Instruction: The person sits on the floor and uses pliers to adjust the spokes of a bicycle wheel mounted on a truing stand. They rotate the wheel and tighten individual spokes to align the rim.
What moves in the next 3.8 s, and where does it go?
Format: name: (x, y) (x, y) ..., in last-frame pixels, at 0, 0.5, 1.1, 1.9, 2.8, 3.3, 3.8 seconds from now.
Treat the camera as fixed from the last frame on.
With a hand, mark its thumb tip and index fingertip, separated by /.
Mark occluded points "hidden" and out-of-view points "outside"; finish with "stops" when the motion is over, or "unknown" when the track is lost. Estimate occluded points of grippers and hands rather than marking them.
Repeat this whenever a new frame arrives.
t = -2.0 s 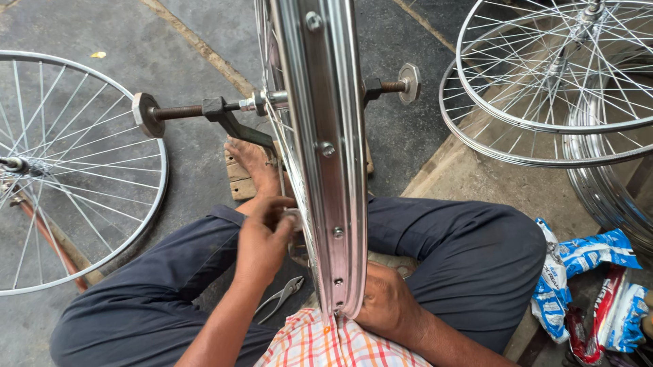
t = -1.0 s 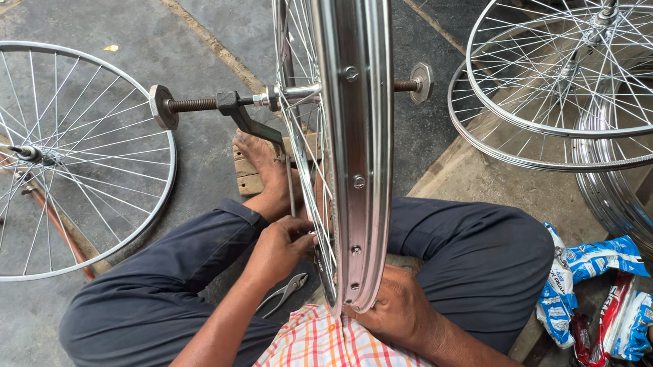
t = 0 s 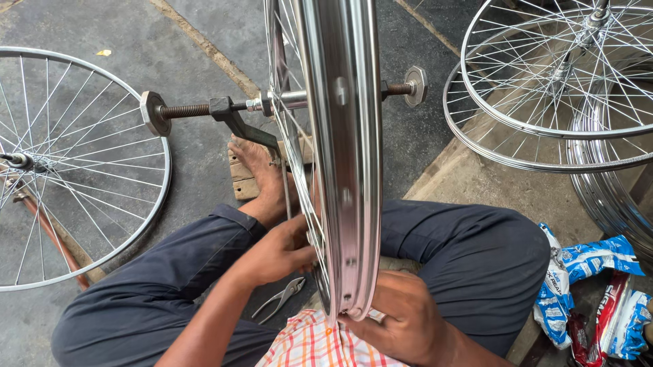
small round metal spoke key: (310, 239) (313, 250) (317, 266) (295, 232) (308, 238) (312, 237) (312, 229)
left hand: (317, 253)/(323, 228) (316, 240)/(312, 227) (316, 264)/(334, 255) (304, 244)/(302, 223) (319, 246)/(309, 229) (314, 241)/(315, 230) (313, 238)/(317, 225)

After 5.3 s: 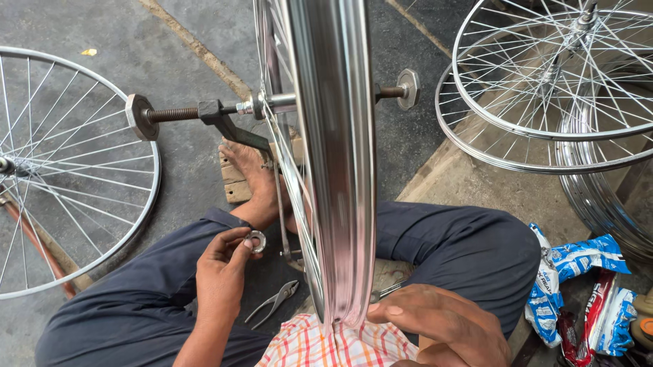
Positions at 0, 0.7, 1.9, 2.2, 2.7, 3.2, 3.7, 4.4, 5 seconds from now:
small round metal spoke key: (255, 242) (261, 244) (301, 242) (302, 241) (305, 250) (302, 238) (303, 243) (307, 252) (306, 253)
left hand: (250, 241)/(250, 231) (257, 244)/(258, 231) (303, 248)/(300, 236) (309, 248)/(307, 235) (310, 255)/(315, 246) (303, 237)/(307, 226) (305, 248)/(312, 234) (311, 256)/(318, 248) (311, 251)/(304, 238)
right hand: (375, 356)/(383, 309) (335, 327)/(340, 309) (337, 325)/(339, 300) (337, 322)/(338, 301) (336, 328)/(342, 310) (338, 320)/(341, 314) (337, 322)/(340, 311) stops

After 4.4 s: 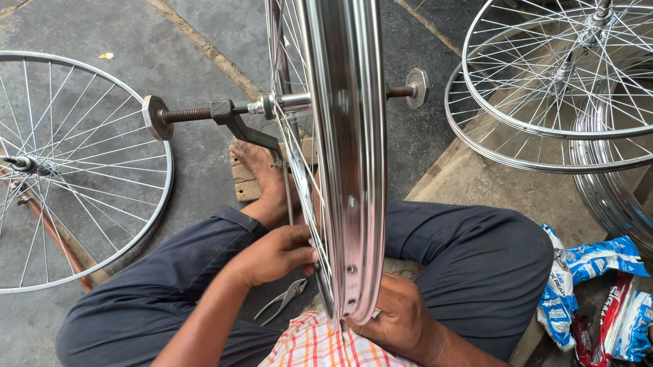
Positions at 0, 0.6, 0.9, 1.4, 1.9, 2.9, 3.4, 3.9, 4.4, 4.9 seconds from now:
small round metal spoke key: (314, 250) (314, 251) (313, 251) (312, 242) (310, 233) (323, 265) (318, 255) (313, 244) (309, 235) (311, 237)
left hand: (319, 254)/(326, 246) (318, 249)/(312, 236) (311, 256)/(309, 245) (306, 231)/(309, 215) (313, 240)/(316, 228) (326, 271)/(337, 257) (319, 229)/(313, 221) (315, 240)/(310, 230) (306, 235)/(306, 226) (313, 242)/(310, 228)

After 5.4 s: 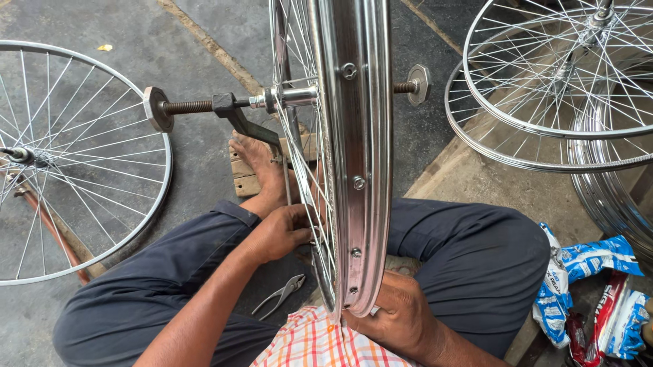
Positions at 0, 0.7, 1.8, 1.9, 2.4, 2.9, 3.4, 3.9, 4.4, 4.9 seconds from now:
small round metal spoke key: (313, 234) hidden hidden hidden hidden (314, 252) (315, 241) (315, 231) (315, 235) (284, 234)
left hand: (312, 234)/(322, 220) (310, 226)/(319, 217) (321, 235)/(319, 221) (321, 232)/(319, 220) (322, 221)/(315, 213) (318, 256)/(328, 252) (324, 243)/(316, 229) (319, 237)/(318, 228) (319, 241)/(311, 236) (282, 238)/(287, 221)
right hand: (341, 316)/(345, 298) (341, 318)/(342, 298) (342, 317)/(344, 300) (342, 318)/(344, 301) (344, 316)/(345, 298) (346, 320)/(345, 291) (342, 316)/(343, 294) (339, 314)/(340, 294) (346, 312)/(347, 296) (346, 297)/(345, 288)

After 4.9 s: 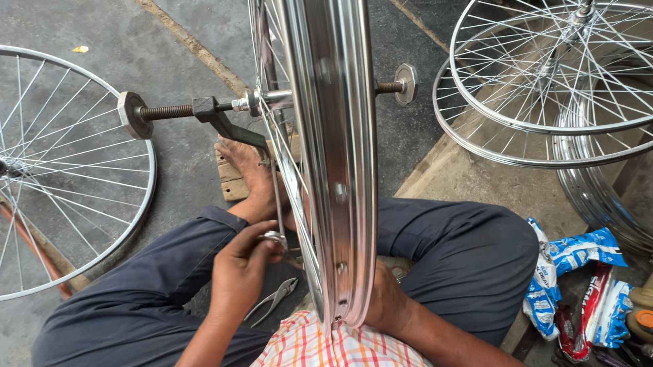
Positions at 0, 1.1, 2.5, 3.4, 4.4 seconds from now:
chrome spoked bicycle wheel: (328, 131) (331, 131) (341, 130) (328, 131) (334, 133)
small round metal spoke key: (273, 240) (260, 239) (303, 242) (305, 248) (306, 252)
left hand: (271, 244)/(276, 226) (262, 245)/(259, 226) (307, 245)/(312, 237) (310, 260)/(314, 247) (317, 266)/(318, 253)
right hand: (338, 303)/(337, 293) (339, 324)/(340, 307) (339, 318)/(339, 302) (339, 324)/(341, 307) (336, 314)/(340, 302)

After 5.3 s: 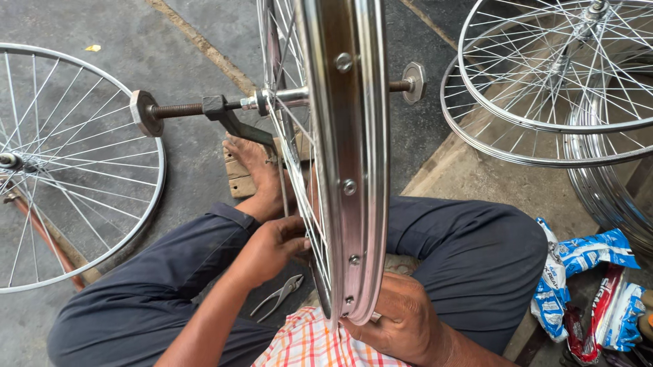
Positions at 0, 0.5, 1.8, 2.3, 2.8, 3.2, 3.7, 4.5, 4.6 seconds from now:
chrome spoked bicycle wheel: (340, 129) (345, 130) (324, 132) (325, 131) (332, 129) (333, 131) (336, 129) (349, 131) (346, 131)
small round metal spoke key: (309, 243) (314, 253) (308, 245) (313, 257) (319, 270) (315, 262) (313, 254) hidden hidden
left hand: (309, 242)/(315, 231) (310, 251)/(324, 244) (318, 256)/(317, 241) (311, 243)/(309, 229) (321, 267)/(340, 240) (325, 276)/(334, 250) (311, 266)/(308, 246) (319, 305)/(317, 283) (320, 304)/(318, 282)
right hand: (342, 321)/(345, 308) (342, 325)/(341, 307) (342, 301)/(343, 290) (340, 303)/(345, 290) (343, 317)/(343, 296) (344, 312)/(346, 294) (332, 267)/(330, 255) (328, 263)/(323, 254) (324, 254)/(317, 246)

